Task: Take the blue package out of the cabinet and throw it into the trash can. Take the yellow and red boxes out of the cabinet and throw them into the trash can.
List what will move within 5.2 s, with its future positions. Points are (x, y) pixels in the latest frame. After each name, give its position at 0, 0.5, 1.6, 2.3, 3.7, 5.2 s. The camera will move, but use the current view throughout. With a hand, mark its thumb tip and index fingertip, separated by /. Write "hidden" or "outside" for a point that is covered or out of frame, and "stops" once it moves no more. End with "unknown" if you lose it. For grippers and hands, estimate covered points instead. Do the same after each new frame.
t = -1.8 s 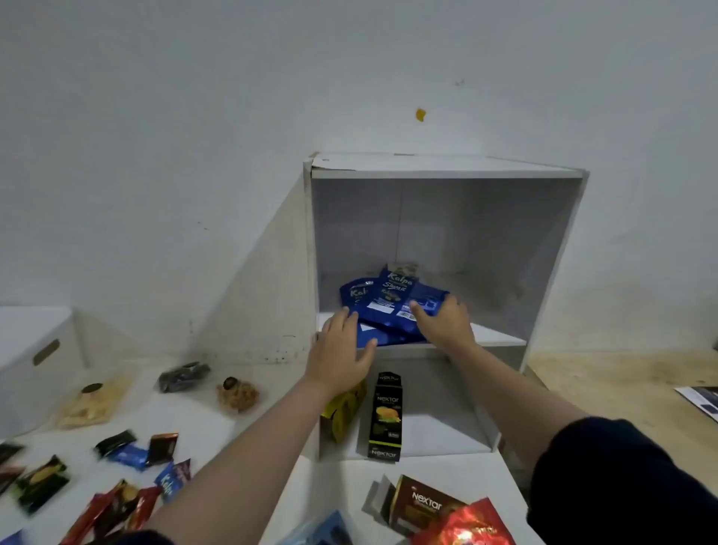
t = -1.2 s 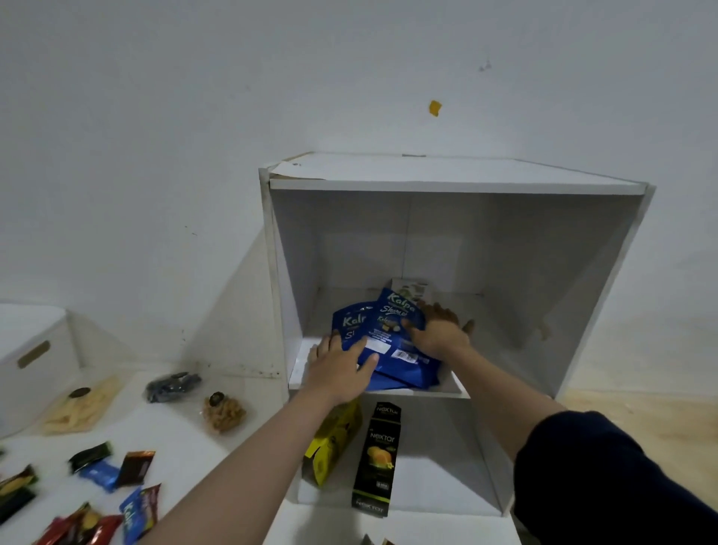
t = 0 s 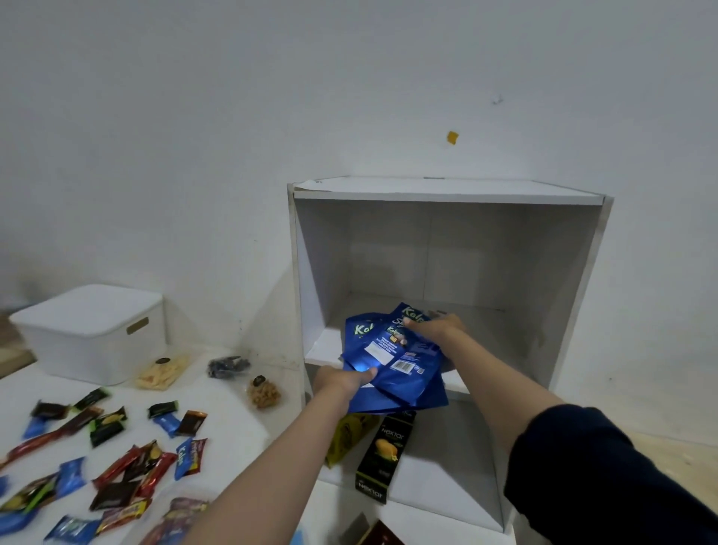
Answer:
blue Kalpa pouches: (376, 365) (382, 371) outside hidden outside hidden
blue Kalpa pouch with white and red box: (398, 354) (391, 348) (197, 457) outside outside hidden
left hand: (381, 368)/(353, 374) (383, 369)/(361, 374) outside unknown
right hand: (392, 322)/(426, 335) (405, 335)/(423, 335) (207, 418)/(233, 416) outside outside outside

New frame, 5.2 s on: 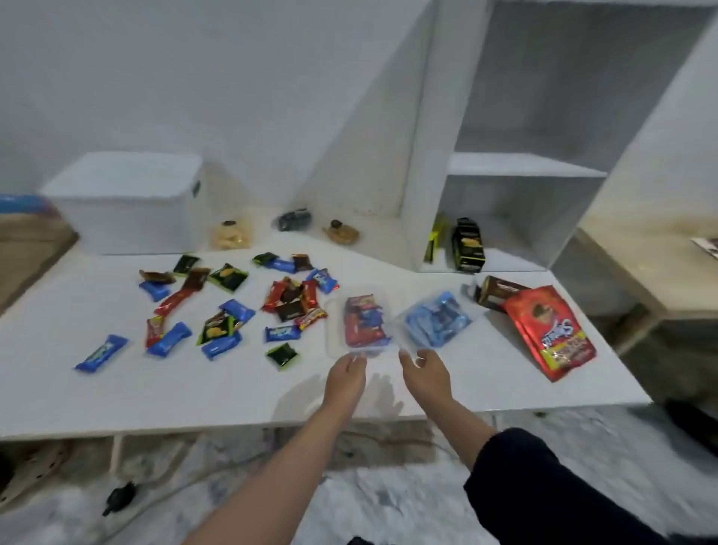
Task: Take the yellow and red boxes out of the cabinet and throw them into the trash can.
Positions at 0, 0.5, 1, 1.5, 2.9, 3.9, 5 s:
yellow snack box: (433, 242) (433, 242) (433, 242) (446, 237) (444, 258) (449, 246) outside
black Nextar box: (468, 244) (468, 244) (468, 244) (478, 244) (482, 260) (493, 263) outside
red Beng-Beng pouch: (550, 330) (550, 330) (545, 333) (545, 327) (564, 333) (589, 340) outside
brown Nextar box: (498, 293) (498, 293) (498, 293) (498, 293) (549, 289) (568, 275) outside
left hand: (360, 356)/(363, 358) (483, 283)/(479, 292) (473, 232)/(447, 226) (500, 247)/(453, 238) (496, 278)/(469, 248) (530, 287)/(491, 268) outside
right hand: (402, 350)/(418, 351) (551, 323)/(575, 317) (531, 308)/(561, 285) (528, 309)/(539, 294) (555, 312)/(568, 317) (582, 312)/(580, 319) outside

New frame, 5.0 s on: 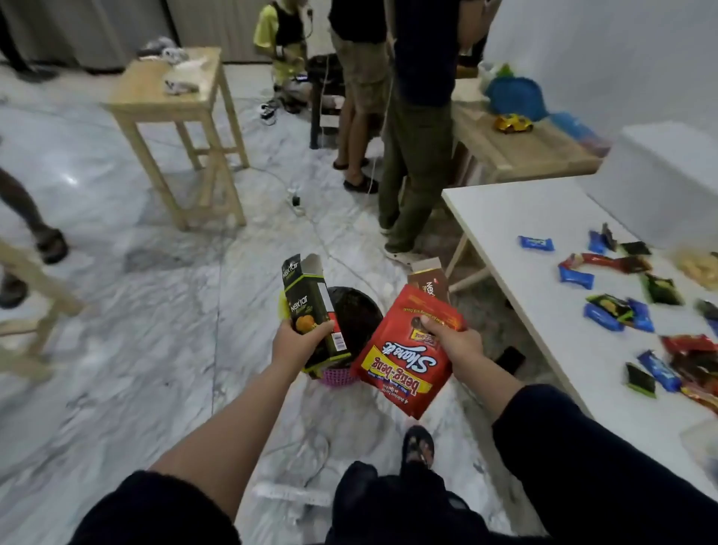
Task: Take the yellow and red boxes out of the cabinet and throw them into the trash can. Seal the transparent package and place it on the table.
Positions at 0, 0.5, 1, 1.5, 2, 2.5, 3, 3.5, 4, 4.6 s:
yellow snack box: (285, 309) (294, 332) (326, 341) (349, 347) (349, 347) hidden hidden hidden hidden hidden
black Nextar box: (313, 311) (317, 312) (327, 312) (347, 302) hidden hidden hidden hidden hidden hidden
red Beng-Beng pouch: (408, 351) (380, 275) (354, 293) (343, 287) (343, 287) hidden hidden hidden hidden hidden
brown Nextar box: (429, 282) (389, 255) (359, 282) hidden hidden hidden hidden hidden hidden hidden
left hand: (334, 322)/(311, 321) (334, 310)/(313, 322) (342, 308)/(323, 320) (342, 319)/(336, 334) (371, 273)/(360, 292) (510, 260)/(485, 273) outside/(691, 358) outside outside outside
right hand: (417, 320)/(432, 330) (383, 271)/(404, 278) (352, 296)/(370, 302) (364, 305)/(376, 313) (389, 268)/(404, 283) (520, 265)/(510, 290) outside outside outside outside

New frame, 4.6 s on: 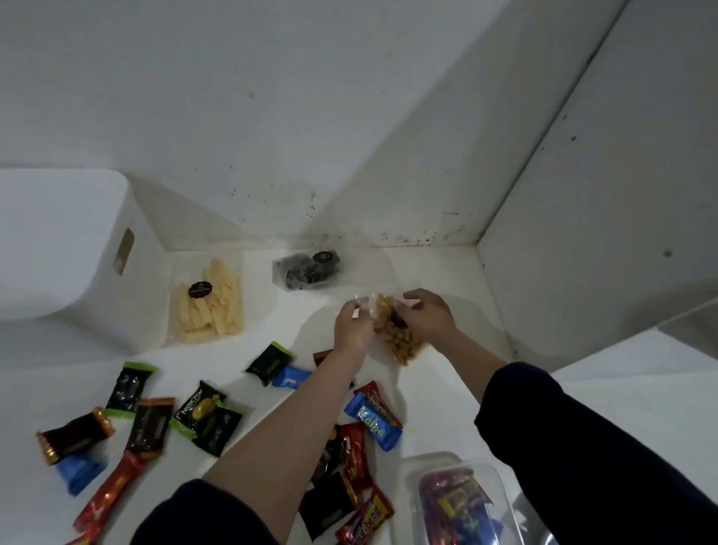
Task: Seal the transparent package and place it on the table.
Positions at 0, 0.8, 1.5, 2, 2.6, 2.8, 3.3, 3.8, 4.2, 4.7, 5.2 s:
clear bag of golden-brown snacks: (396, 329) (418, 355) (442, 362) (439, 365) (458, 390) (458, 388) (443, 394) (426, 391) (426, 387) (396, 416) (431, 410)
left hand: (366, 303)/(374, 300) (376, 283)/(412, 280) (418, 302)/(428, 307) (420, 294)/(441, 317) (486, 323)/(498, 345) (496, 329)/(501, 345) (489, 343)/(490, 357) (413, 336)/(419, 330) (393, 332)/(382, 360) (416, 349)/(410, 370) (450, 364)/(430, 378)
right hand: (392, 298)/(401, 296) (497, 283)/(492, 291) (523, 294)/(527, 328) (518, 312)/(531, 331) (515, 333)/(534, 349) (515, 332)/(528, 342) (496, 335)/(489, 344) (481, 341)/(509, 369) (505, 324)/(485, 324) (463, 402)/(460, 400) (444, 415)/(473, 426)

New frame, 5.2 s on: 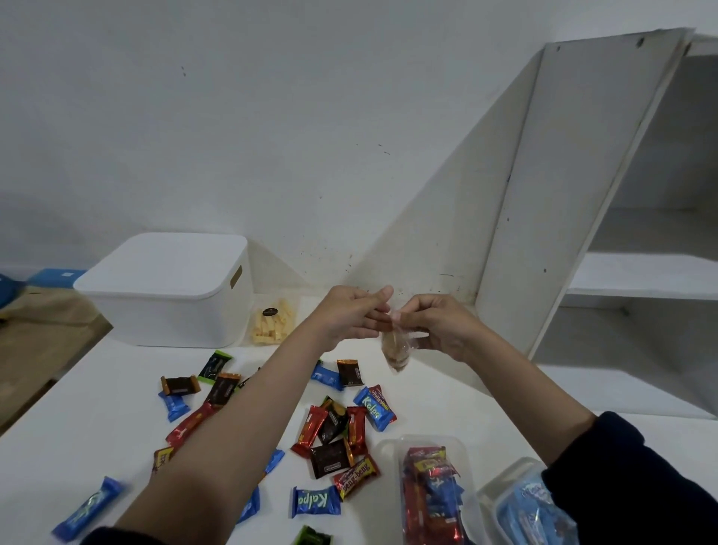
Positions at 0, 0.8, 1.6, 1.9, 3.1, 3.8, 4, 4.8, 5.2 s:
clear bag of golden-brown snacks: (395, 343) (390, 353) (391, 353) (386, 353) (387, 347) (379, 353) (369, 347) (364, 347) (357, 345)
left hand: (391, 288)/(389, 311) (386, 321)/(387, 323) (385, 312)/(387, 317) (382, 311)/(372, 298) (390, 301)/(389, 298) (373, 308)/(378, 305) (364, 302)/(367, 297) (348, 291)/(361, 295) (358, 289)/(363, 292)
right hand: (390, 319)/(401, 319) (393, 329)/(391, 334) (381, 337)/(390, 324) (400, 321)/(400, 312) (395, 300)/(399, 287) (386, 304)/(401, 295) (376, 307)/(401, 297) (378, 314)/(421, 301) (373, 314)/(384, 313)

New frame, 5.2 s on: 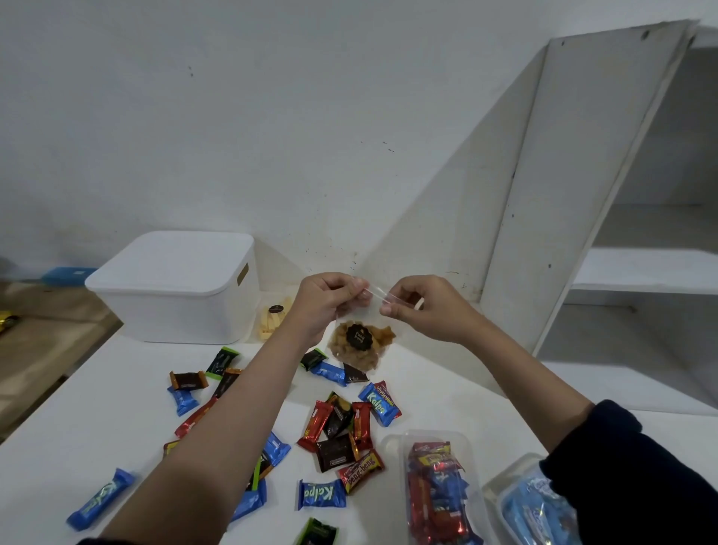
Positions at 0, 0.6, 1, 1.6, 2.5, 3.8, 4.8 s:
clear bag of golden-brown snacks: (361, 339) (364, 345) (384, 365) (384, 366) (390, 347) (424, 354) (424, 354)
clear bag of dark snacks: hidden hidden (350, 300) (350, 300) (350, 300) (350, 303) (383, 314)
left hand: (362, 284)/(367, 286) (368, 294)/(369, 294) (380, 304)/(374, 311) (376, 330)/(378, 328) (379, 305)/(382, 305) (353, 309)/(342, 294) (382, 332)/(355, 325)
right hand: (377, 308)/(388, 307) (377, 312)/(375, 321) (378, 328)/(380, 332) (384, 334)/(380, 340) (391, 356)/(402, 341) (380, 306)/(392, 310) (397, 279)/(395, 270)

